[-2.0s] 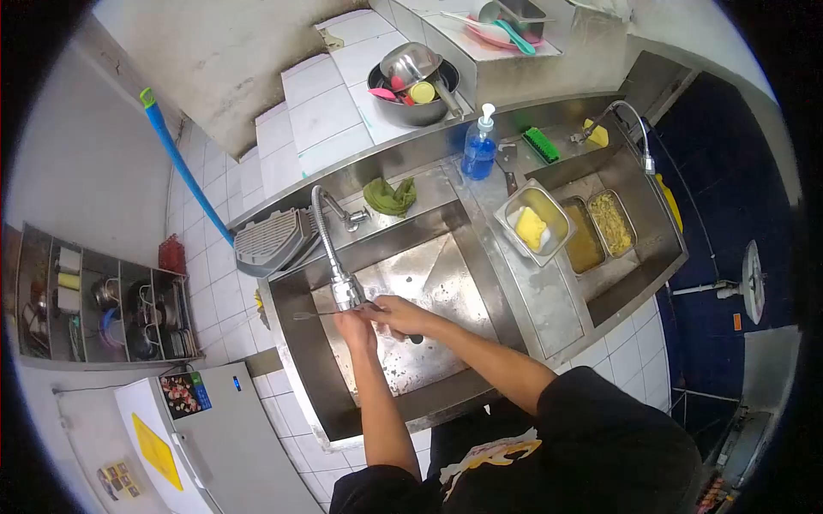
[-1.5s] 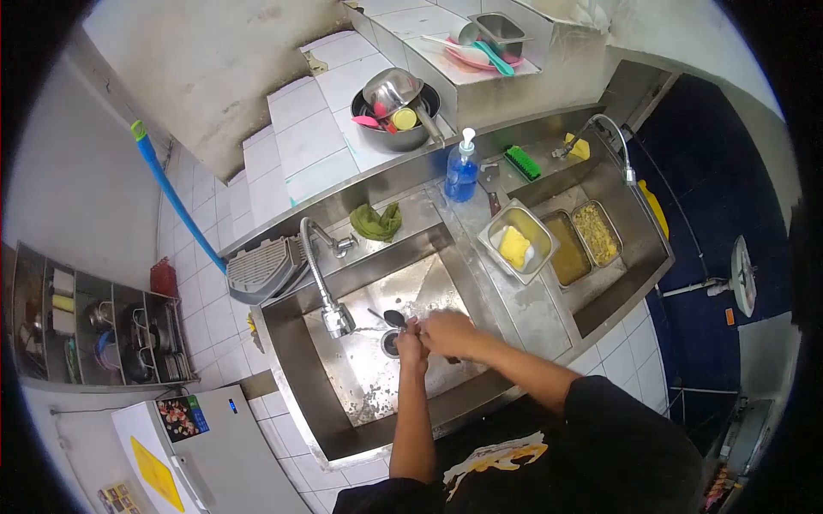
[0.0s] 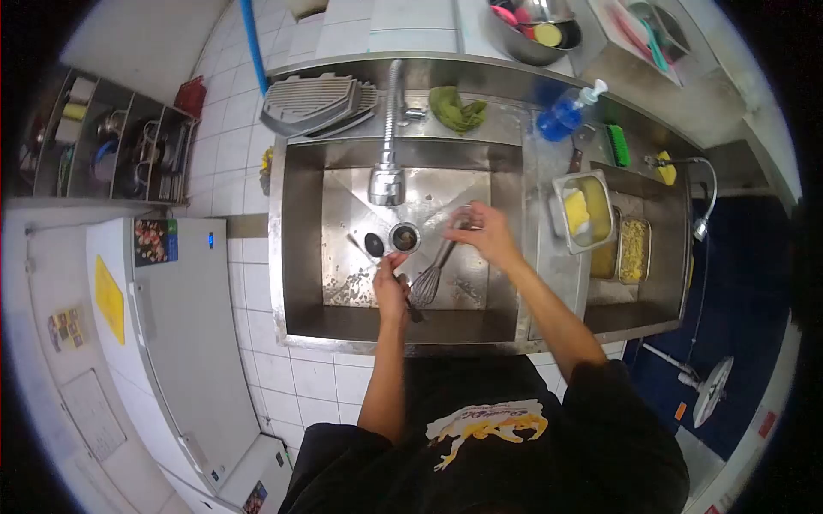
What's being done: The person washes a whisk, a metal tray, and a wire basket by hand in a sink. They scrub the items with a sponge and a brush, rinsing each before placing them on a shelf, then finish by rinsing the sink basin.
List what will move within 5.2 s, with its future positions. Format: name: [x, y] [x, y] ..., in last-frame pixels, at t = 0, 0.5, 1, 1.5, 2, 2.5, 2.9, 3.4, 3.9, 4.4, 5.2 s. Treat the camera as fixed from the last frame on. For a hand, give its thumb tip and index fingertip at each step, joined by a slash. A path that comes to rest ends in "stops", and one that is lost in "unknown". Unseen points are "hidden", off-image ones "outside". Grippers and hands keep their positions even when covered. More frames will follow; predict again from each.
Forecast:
metal wire whisk: [438, 262] [389, 254] [390, 259] [373, 269] [385, 289] [376, 293] [390, 294] [458, 250] [612, 70] [573, 47] [562, 41]
black spoon and metal fork bunch: [390, 272] [377, 253] [377, 248] [362, 255] [370, 266] [370, 279] [378, 269] [435, 244] [435, 262] [430, 260] [385, 253]
left hand: [385, 258]/[398, 254] [391, 243]/[390, 239] [390, 240]/[394, 240] [380, 253]/[377, 258] [373, 260]/[397, 260] [357, 263]/[384, 263] [374, 258]/[399, 267] [438, 227]/[448, 233] [432, 243]/[445, 245] [426, 247]/[436, 242] [378, 227]/[391, 235]
right hand: [448, 230]/[453, 220] [371, 211]/[369, 213] [385, 203]/[378, 197] [390, 197]/[383, 205] [387, 199]/[387, 204] [374, 208]/[368, 210] [380, 210]/[384, 209] [471, 278]/[473, 257] [619, 81]/[618, 68] [567, 45]/[584, 35] [357, 222]/[355, 225]

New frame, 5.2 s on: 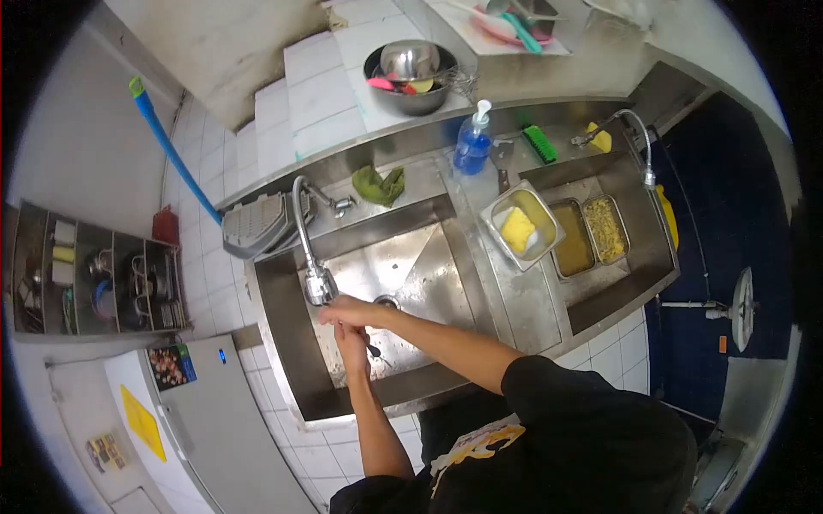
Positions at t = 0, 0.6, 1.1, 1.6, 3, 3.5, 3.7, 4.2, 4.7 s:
black spoon and metal fork bunch: [355, 333] [362, 249] [398, 286] [435, 137] [466, 73] [466, 73] hidden hidden hidden
yellow sponge: [517, 230] [517, 230] [517, 230] [517, 230] [517, 230] [504, 233] [503, 218] [517, 228] [517, 228]
rectangular steel tray: [572, 238] [572, 238] [572, 238] [572, 238] [572, 238] [572, 238] [572, 238] [572, 238] [555, 248]
left hand: [342, 314]/[355, 316] [353, 284]/[362, 274] [386, 278]/[388, 274] [388, 256]/[390, 240] [406, 377]/[405, 370] [444, 369]/[442, 363] [513, 350]/[510, 343] [583, 284]/[582, 277] [581, 282]/[581, 279]
right hand: [321, 315]/[323, 317] [357, 253]/[354, 258] [413, 304]/[409, 291] [459, 165]/[456, 161] [486, 32]/[486, 29] [508, 229]/[507, 212] [509, 223]/[508, 208] [587, 222]/[588, 220] [573, 270]/[571, 280]

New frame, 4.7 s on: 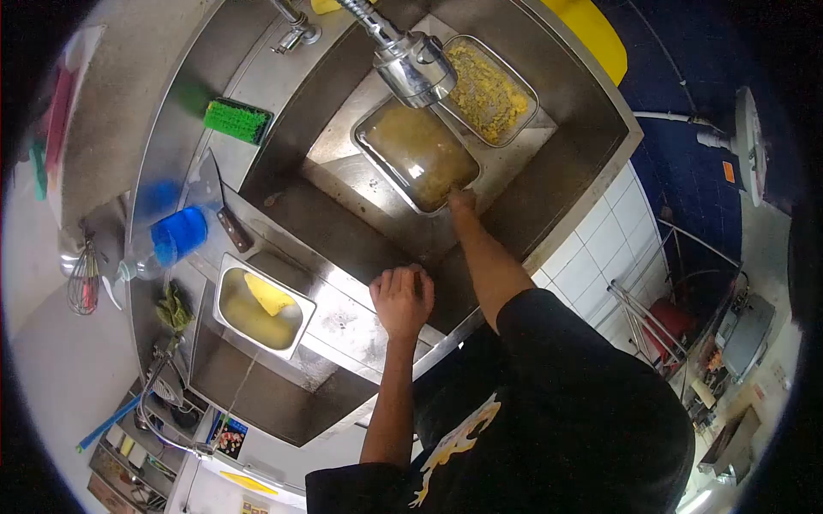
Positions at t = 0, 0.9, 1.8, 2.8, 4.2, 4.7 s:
rectangular steel tray: [417, 153] [413, 190] [405, 183] [377, 182] [296, 167] [287, 140]
left hand: [421, 274]/[418, 271] [422, 276]/[413, 270] [472, 259]/[410, 219] [378, 256]/[342, 231] [281, 289]/[274, 254] [292, 276]/[221, 269]
right hand: [450, 183]/[456, 192] [436, 243]/[426, 250] [397, 232]/[383, 244] [397, 262]/[388, 247] [304, 299]/[273, 277] [385, 255]/[378, 246]

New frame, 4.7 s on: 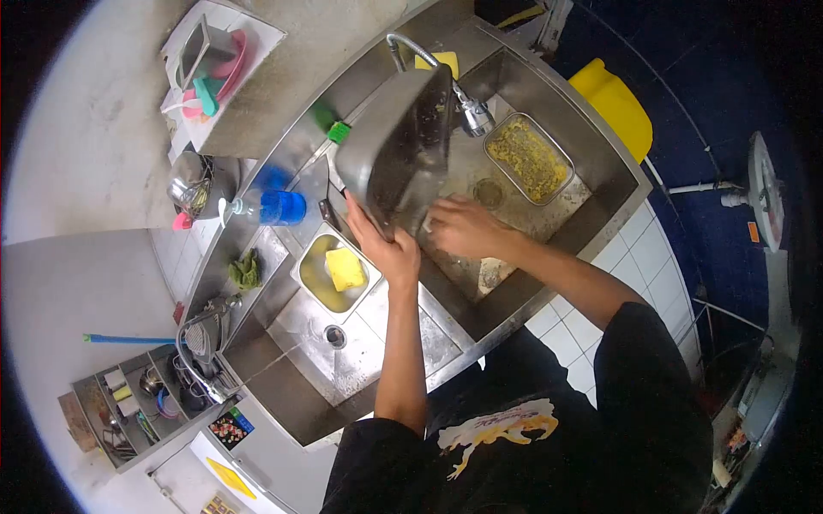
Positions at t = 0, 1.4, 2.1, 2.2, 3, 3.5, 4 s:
yellow sponge: [343, 269] [343, 269] [329, 241] [292, 274] [291, 355] [280, 348] [319, 370]
rectangular steel tray: [396, 152] [293, 412] [290, 353] [292, 348] [304, 343] [308, 345] [282, 347]
left hand: [385, 220]/[347, 197] [292, 432]/[294, 428] [276, 371]/[289, 359] [277, 367]/[290, 355] [286, 363]/[296, 353] [310, 365]/[297, 353] [279, 368]/[271, 362]
right hand: [443, 236]/[439, 231] [320, 378]/[313, 374] [324, 257]/[329, 244] [286, 293]/[293, 278] [294, 363]/[291, 360] [279, 355]/[284, 354] [317, 380]/[318, 377]

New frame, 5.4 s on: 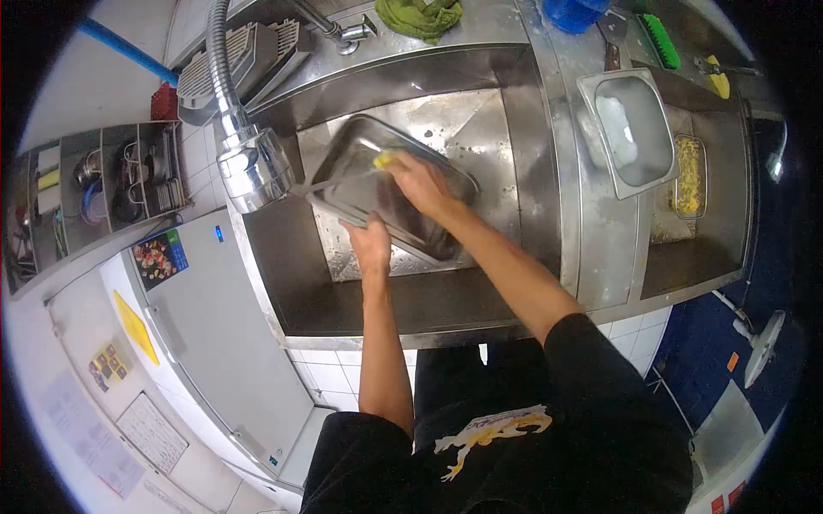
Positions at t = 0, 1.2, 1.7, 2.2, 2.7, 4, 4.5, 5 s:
yellow sponge: [387, 162] [414, 210] [426, 182] [430, 203] [427, 222] [399, 193] [414, 191] [428, 167]
rectangular steel tray: [392, 188] [362, 183] [334, 161] [371, 221] [376, 240] [374, 238] [409, 265] [410, 250]
left hand: [373, 213]/[340, 205] [333, 207]/[299, 182] [336, 229]/[287, 200] [354, 247]/[324, 229] [362, 262]/[329, 244] [358, 264]/[307, 237] [375, 278]/[347, 245] [379, 268]/[359, 238]
right hand: [395, 168]/[391, 160] [423, 214]/[420, 213] [429, 176]/[429, 164] [421, 209]/[429, 193] [429, 227]/[428, 204] [389, 194]/[413, 190] [417, 213]/[417, 178] [426, 176]/[433, 156]

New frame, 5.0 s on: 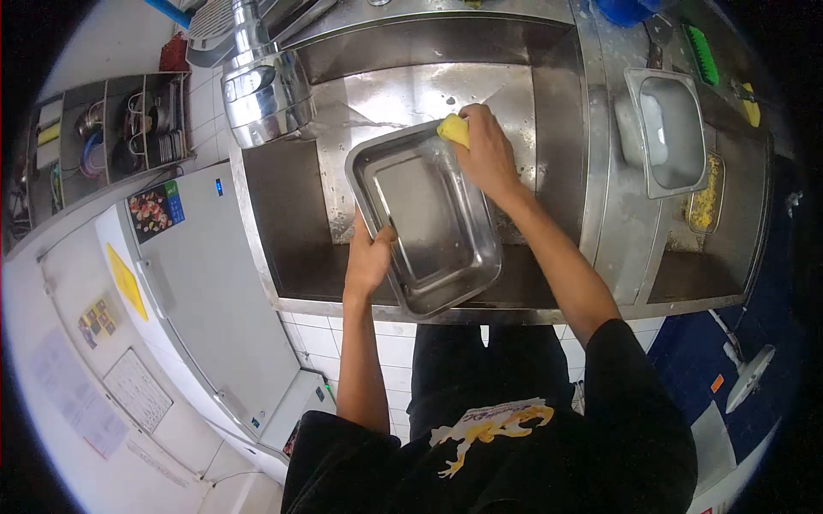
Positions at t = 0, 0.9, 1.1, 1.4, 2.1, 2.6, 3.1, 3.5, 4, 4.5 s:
yellow sponge: [454, 131] [405, 193] [399, 199] [389, 210] [410, 173] [402, 176] [382, 205] [418, 180] [419, 142] [399, 193]
rectangular steel tray: [423, 217] [448, 201] [436, 179] [428, 157] [392, 146] [387, 152] [388, 162] [357, 160] [363, 150] [359, 149]
left hand: [388, 233]/[369, 199] [396, 203]/[386, 186] [361, 189]/[393, 182] [345, 169]/[372, 159] [312, 188]/[331, 169] [315, 193]/[339, 178] [312, 199]/[333, 184] [280, 216]/[287, 202] [306, 210]/[315, 195] [285, 196]/[299, 183]
right hand: [450, 141]/[460, 121] [408, 203]/[398, 192] [405, 209]/[395, 200] [403, 215]/[396, 215] [418, 167]/[417, 159] [397, 179]/[396, 170] [381, 209]/[377, 202] [420, 174]/[420, 166] [428, 144]/[431, 132] [405, 219]/[404, 192]

